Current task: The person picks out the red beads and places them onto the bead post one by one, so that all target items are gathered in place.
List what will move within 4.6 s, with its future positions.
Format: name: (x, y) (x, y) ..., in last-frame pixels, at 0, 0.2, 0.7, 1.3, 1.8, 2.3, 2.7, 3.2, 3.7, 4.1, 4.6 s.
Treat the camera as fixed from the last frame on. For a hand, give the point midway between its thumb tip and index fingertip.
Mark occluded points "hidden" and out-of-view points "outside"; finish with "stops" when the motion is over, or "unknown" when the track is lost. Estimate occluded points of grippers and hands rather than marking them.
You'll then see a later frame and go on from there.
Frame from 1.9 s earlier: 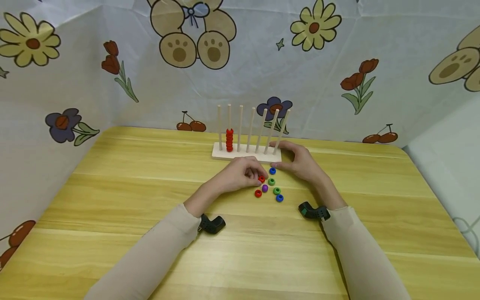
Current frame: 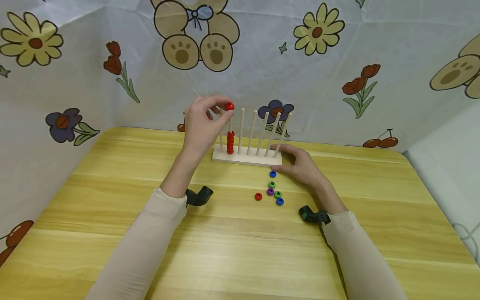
red bead: (229, 107) (230, 107) (231, 108) (230, 130) stops
red bead: (259, 197) (259, 197) (259, 197) (259, 197) (259, 197) (259, 197) (259, 197) (259, 198) (259, 196) (253, 165) (235, 111)
left hand: (235, 106) (236, 106) (234, 105) (230, 108) (245, 142) (263, 174) (267, 198) (266, 201) (265, 198) (260, 167) (242, 112)

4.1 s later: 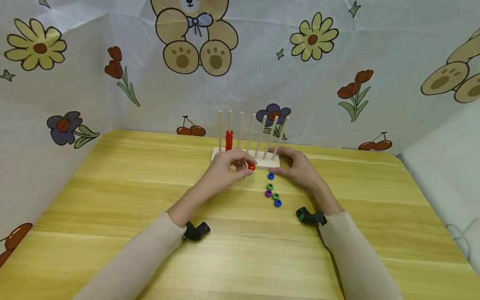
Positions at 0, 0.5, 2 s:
red bead: (251, 167) (234, 114) (230, 128)
left hand: (258, 169) (240, 115) (230, 113)

